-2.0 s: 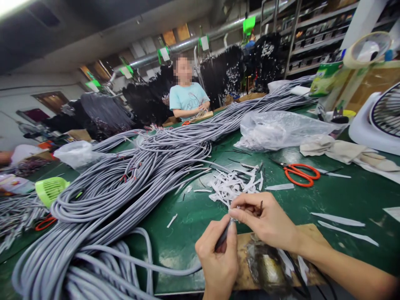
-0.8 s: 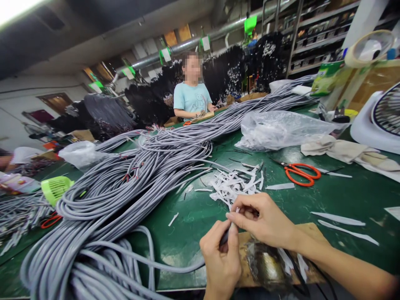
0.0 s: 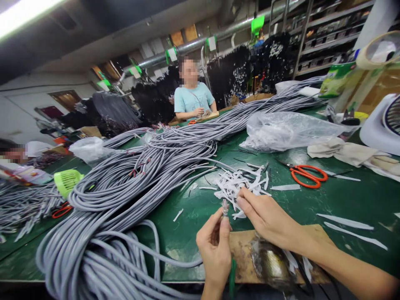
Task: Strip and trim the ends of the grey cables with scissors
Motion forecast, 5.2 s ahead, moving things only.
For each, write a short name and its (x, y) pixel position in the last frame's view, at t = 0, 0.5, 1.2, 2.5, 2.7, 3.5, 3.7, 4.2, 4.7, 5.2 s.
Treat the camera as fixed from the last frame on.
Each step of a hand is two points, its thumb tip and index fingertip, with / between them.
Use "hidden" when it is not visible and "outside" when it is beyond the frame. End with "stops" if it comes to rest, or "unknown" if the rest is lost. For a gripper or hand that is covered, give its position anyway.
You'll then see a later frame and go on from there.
grey cable: (180, 264) (181, 264) (181, 263) (181, 266) (175, 283) (178, 261) (177, 262) (178, 264) (179, 272) (180, 262)
left hand: (226, 220)/(225, 209) (227, 220)/(228, 208) (230, 216)/(233, 206) (230, 218)/(234, 213) (227, 213)/(230, 209) (231, 210)/(232, 205) (230, 210)/(232, 205) (231, 211)/(232, 206) (223, 206)/(224, 204) (229, 210)/(232, 209)
right hand: (238, 201)/(241, 210) (238, 211)/(236, 216) (239, 215)/(237, 221) (238, 214)/(238, 220) (234, 245)/(238, 253) (240, 206)/(239, 210) (240, 206)/(239, 210) (240, 207)/(240, 212) (237, 219)/(237, 227) (238, 206)/(237, 213)

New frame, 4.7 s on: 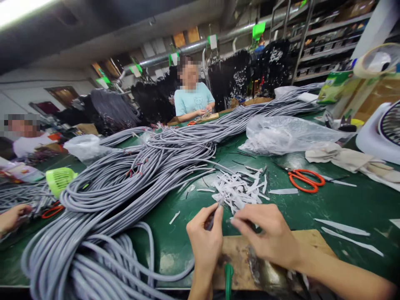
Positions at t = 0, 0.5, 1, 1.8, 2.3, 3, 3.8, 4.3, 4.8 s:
grey cable: (172, 279) (174, 269) (175, 269) (176, 264) (174, 274) (176, 269) (177, 266) (178, 260) (179, 267)
left hand: (220, 210)/(221, 208) (226, 214)/(229, 213) (223, 212)/(225, 211) (229, 220)/(232, 217) (223, 214)/(229, 217) (228, 219)/(233, 220) (225, 217)/(228, 236) (233, 220)/(234, 221) (229, 216)/(231, 224)
right hand: (235, 224)/(234, 232) (235, 211)/(234, 217) (238, 214)/(237, 223) (236, 217)/(235, 223) (234, 216)/(235, 213) (235, 217)/(232, 221) (234, 213)/(228, 208) (230, 213)/(232, 215) (233, 223)/(236, 228)

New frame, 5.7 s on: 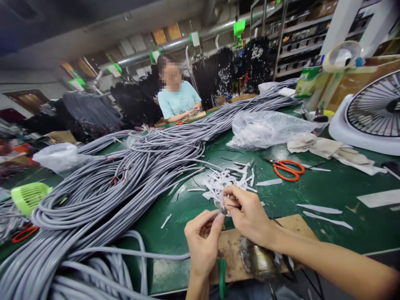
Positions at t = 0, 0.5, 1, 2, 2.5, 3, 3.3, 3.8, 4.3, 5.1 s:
left hand: (223, 216)/(227, 218) (226, 214)/(230, 215) (220, 206)/(222, 205) (221, 209)/(221, 205) (224, 210)/(224, 207) (233, 225)/(236, 220) (221, 213)/(222, 208) (220, 214)/(221, 208) (218, 209)/(220, 202) (218, 214)/(221, 207)
right hand: (227, 201)/(223, 202) (226, 199)/(228, 204) (226, 198)/(231, 212) (227, 194)/(230, 207) (230, 194)/(238, 212) (241, 170)/(249, 187) (230, 195)/(233, 205) (231, 197)/(236, 208) (237, 217)/(238, 222) (236, 202)/(233, 205)

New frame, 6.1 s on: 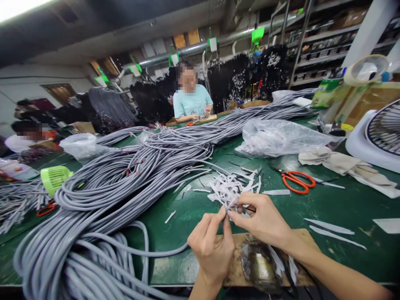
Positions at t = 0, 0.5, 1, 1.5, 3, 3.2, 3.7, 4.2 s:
grey cable: (166, 253) (168, 257) (168, 263) (172, 265) (168, 265) (168, 266) (167, 268) (171, 259)
left hand: (223, 217)/(227, 208) (225, 218)/(228, 209) (227, 219)/(230, 210) (224, 221)/(231, 206) (223, 219)/(225, 214) (223, 220)/(227, 215) (222, 220)/(224, 214) (227, 227)/(231, 220)
right hand: (232, 211)/(235, 217) (236, 209)/(237, 218) (237, 208)/(243, 218) (238, 209)/(236, 216) (234, 210)/(232, 214) (236, 207)/(234, 214) (233, 210)/(234, 218) (240, 204)/(246, 214)

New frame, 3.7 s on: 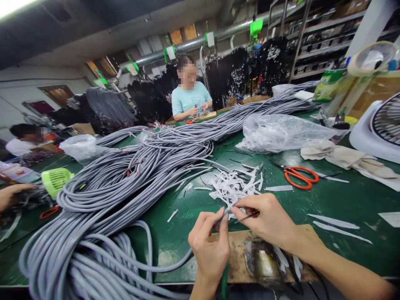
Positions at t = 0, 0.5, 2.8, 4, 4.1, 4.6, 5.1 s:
grey cable: (170, 268) (174, 258) (168, 260) (173, 255) (173, 256) (177, 260) (178, 261)
left hand: (224, 218)/(227, 212) (230, 225)/(233, 218) (228, 224)/(228, 213) (231, 214)/(239, 226) (232, 214)/(239, 229) (238, 215)/(245, 223) (237, 222)/(245, 229)
right hand: (236, 207)/(236, 216) (243, 201)/(248, 212) unknown

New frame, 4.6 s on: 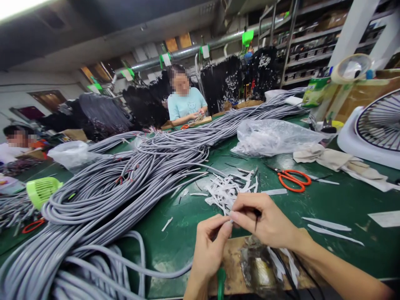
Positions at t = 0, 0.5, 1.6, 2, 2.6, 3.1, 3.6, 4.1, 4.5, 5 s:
left hand: (232, 223)/(240, 231) (232, 230)/(240, 237) (222, 226)/(227, 219) (222, 226)/(227, 218) (221, 226)/(226, 216) (226, 227)/(230, 214) (225, 225)/(231, 219) (226, 224)/(231, 217) (230, 226)/(236, 219) (228, 228)/(232, 216)
right hand: (232, 216)/(238, 223) (228, 225)/(243, 233) (239, 211)/(240, 213) (238, 214)/(238, 215) (236, 223)/(223, 218) (236, 220)/(226, 219) (237, 209)/(229, 204) (237, 215)/(229, 217) (241, 215)/(233, 214) (241, 212)/(230, 209)

